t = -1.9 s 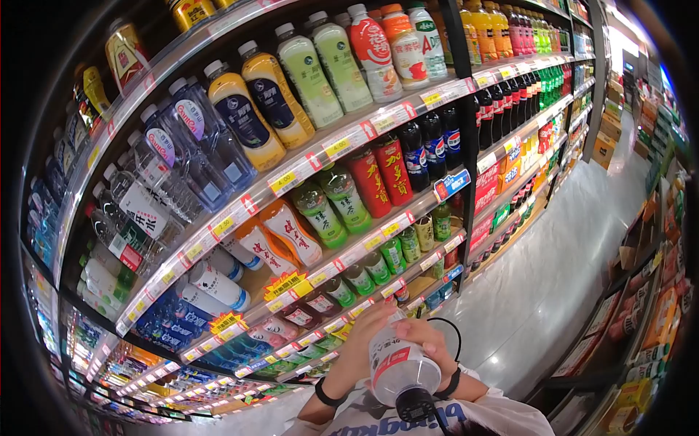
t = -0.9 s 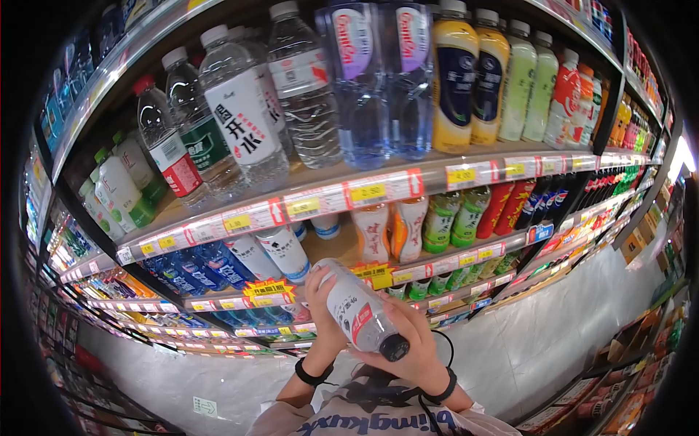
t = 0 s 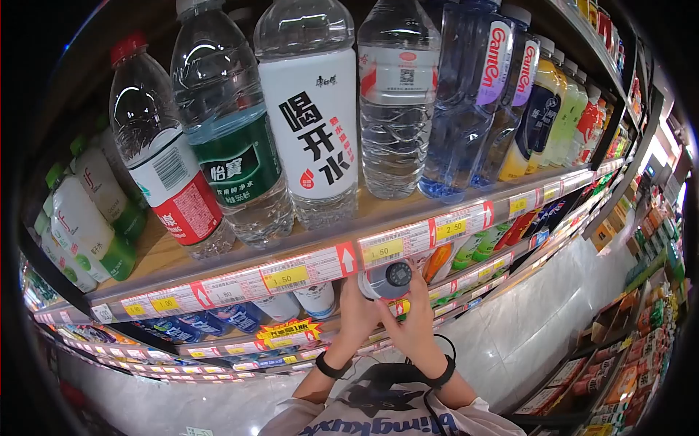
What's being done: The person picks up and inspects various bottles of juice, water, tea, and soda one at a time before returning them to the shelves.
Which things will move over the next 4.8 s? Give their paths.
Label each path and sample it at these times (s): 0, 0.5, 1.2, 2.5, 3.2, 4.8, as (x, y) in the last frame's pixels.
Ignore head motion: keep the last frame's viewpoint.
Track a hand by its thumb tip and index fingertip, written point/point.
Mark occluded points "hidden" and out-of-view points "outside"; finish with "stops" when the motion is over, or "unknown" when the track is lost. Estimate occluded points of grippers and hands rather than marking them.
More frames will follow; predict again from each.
white and red label bottle with black cap: (384, 279) (372, 278) (368, 279) (372, 268) stops
white and blue label bottle with black cap: (316, 298) (316, 298) (316, 298) hidden (417, 352) hidden
left hand: (388, 291)/(366, 263) (384, 283)/(374, 268) (367, 318)/(356, 288) unknown
right hand: (381, 303)/(410, 265) (376, 301)/(394, 266) (369, 319)/(372, 295) unknown

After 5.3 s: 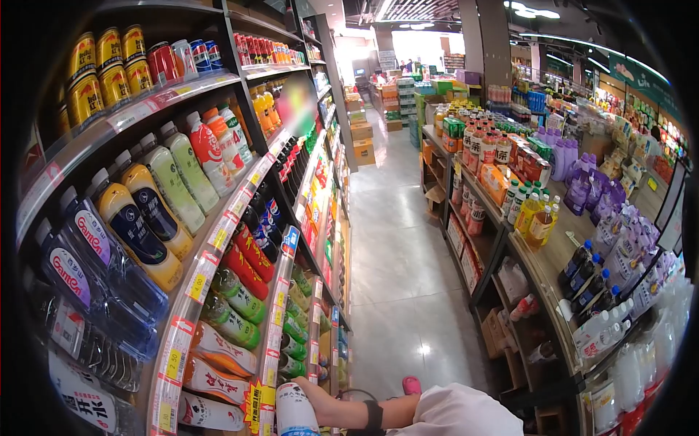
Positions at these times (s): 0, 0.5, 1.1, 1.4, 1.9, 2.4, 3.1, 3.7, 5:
white and blue label bottle with black cap: hidden (290, 423) (306, 426) outside outside outside outside outside outside

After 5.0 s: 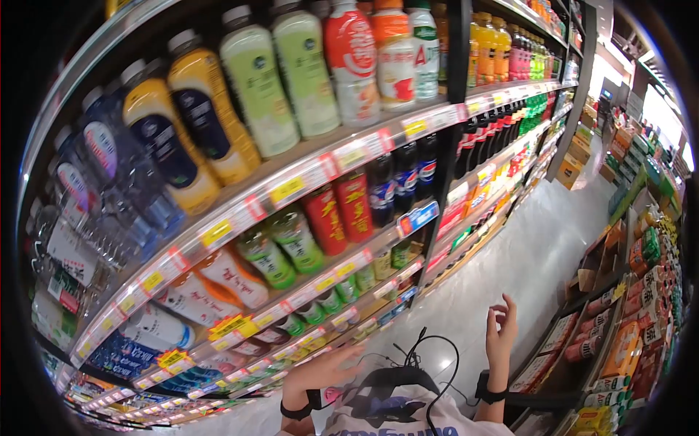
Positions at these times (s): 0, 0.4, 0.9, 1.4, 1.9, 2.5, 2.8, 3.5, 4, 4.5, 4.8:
green tea bottle with green cap: (400, 256) (400, 256) (405, 254) (411, 251) (417, 248) (475, 226) (528, 200) (548, 182) (549, 189) (536, 192) (522, 202)
left hand: (360, 371)/(363, 349) (406, 319)/(402, 304) (413, 248)/(407, 245) (406, 243)/(404, 242) (421, 244)/(416, 243) (473, 220)/(465, 215) (525, 198)/(520, 185) (558, 208)/(538, 189) (546, 209)/(534, 181) (523, 199)/(532, 177) (505, 215)/(507, 189)
right hand: (493, 311)/(504, 294) (513, 313)/(516, 305) (485, 262)/(488, 254) (483, 238)/(484, 231) (514, 229)/(511, 222) (530, 225)/(528, 215) (536, 222)/(533, 194) (550, 184)/(540, 178) (558, 186)/(550, 179) (548, 204)/(544, 192) (538, 207)/(533, 197)

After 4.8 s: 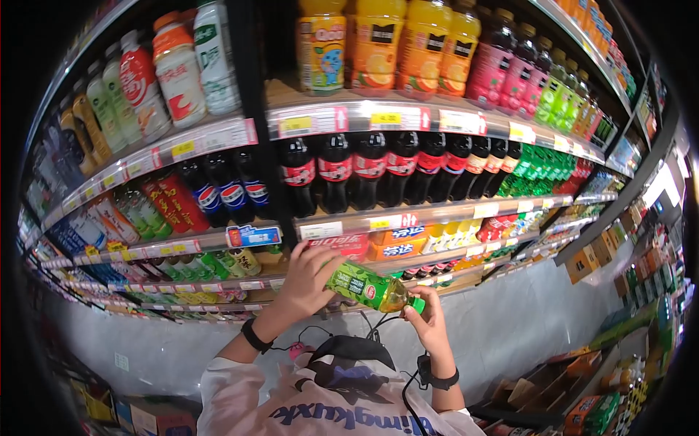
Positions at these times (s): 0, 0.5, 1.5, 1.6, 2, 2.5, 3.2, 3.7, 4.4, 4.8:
green tea bottle with green cap: (368, 288) (291, 297) (260, 263) (260, 263) (262, 261) hidden hidden hidden hidden hidden
left hand: (331, 288)/(344, 258) (286, 312)/(279, 282) (276, 277)/(264, 253) (277, 275)/(268, 254) (275, 259)/(271, 258) (277, 256)/(275, 253) (415, 324)/(407, 318) (476, 289)/(473, 287) (509, 222)/(501, 221) (515, 236)/(509, 220)
right hand: (405, 307)/(411, 290) (304, 302)/(308, 285) (262, 273)/(247, 259) (261, 270)/(247, 256) (269, 261)/(255, 248) (383, 296)/(382, 284) (513, 387)/(523, 379) (531, 390)/(536, 388) (562, 292)/(564, 289) (566, 250)/(566, 247)

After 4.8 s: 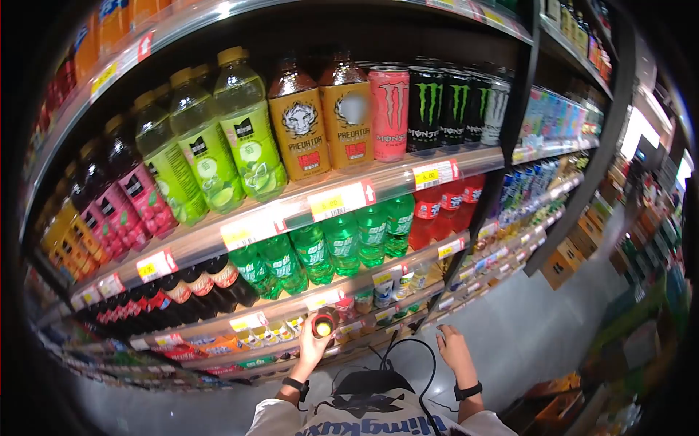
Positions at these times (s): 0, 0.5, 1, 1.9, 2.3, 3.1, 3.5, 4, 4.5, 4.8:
red Coca-Cola bottle with yellow cap: (323, 324) (378, 339) (441, 316) (434, 329) (436, 332) (452, 321) (432, 327) (400, 341) (341, 323) (331, 314)
left hand: (334, 332)/(318, 314) (397, 346)/(374, 317) (458, 318)/(445, 290) (436, 314)/(436, 317) (436, 320)/(431, 317) (446, 338)/(445, 307) (446, 355)/(433, 313) (417, 353)/(399, 324) (346, 329)/(332, 313) (336, 317)/(322, 308)
right hand: (440, 337)/(440, 330) (412, 361)/(406, 323) (450, 352)/(447, 310) (453, 312)/(439, 312) (454, 316)/(440, 317) (458, 357)/(462, 313) (436, 366)/(449, 315) (425, 355)/(423, 331) (489, 339)/(487, 333) (492, 340)/(490, 336)

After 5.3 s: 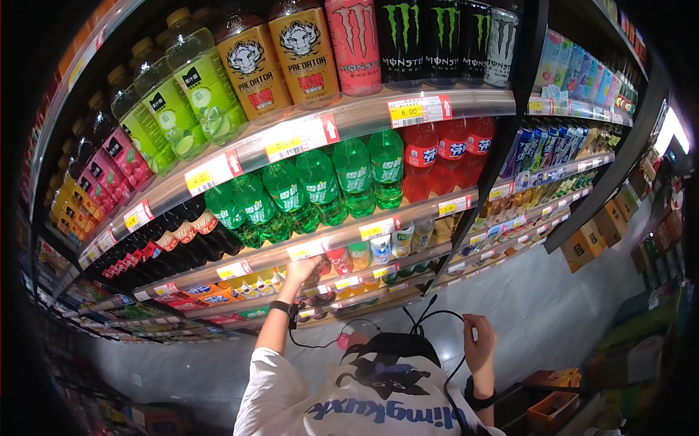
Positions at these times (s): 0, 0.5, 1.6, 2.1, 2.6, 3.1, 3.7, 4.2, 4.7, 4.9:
red Coca-Cola bottle with yellow cap: (340, 261) (340, 261) (341, 263) (361, 279) (442, 315) (482, 299) (454, 289) (433, 294) (441, 295) (435, 295)
left hand: (320, 256)/(319, 257) (317, 253)/(315, 251) (341, 249)/(330, 243) (366, 284)/(358, 269) (439, 338)/(435, 278) (445, 345)/(446, 307) (430, 315)/(430, 291) (431, 320)/(424, 280) (426, 325)/(420, 284) (409, 320)/(405, 285)
right hand: (469, 322)/(468, 318) (461, 320)/(460, 315) (461, 326)/(460, 321) (448, 329)/(449, 316) (431, 335)/(444, 287) (510, 308)/(508, 269) (508, 269)/(494, 265) (470, 282)/(450, 277) (484, 284)/(463, 278) (489, 285)/(474, 282)

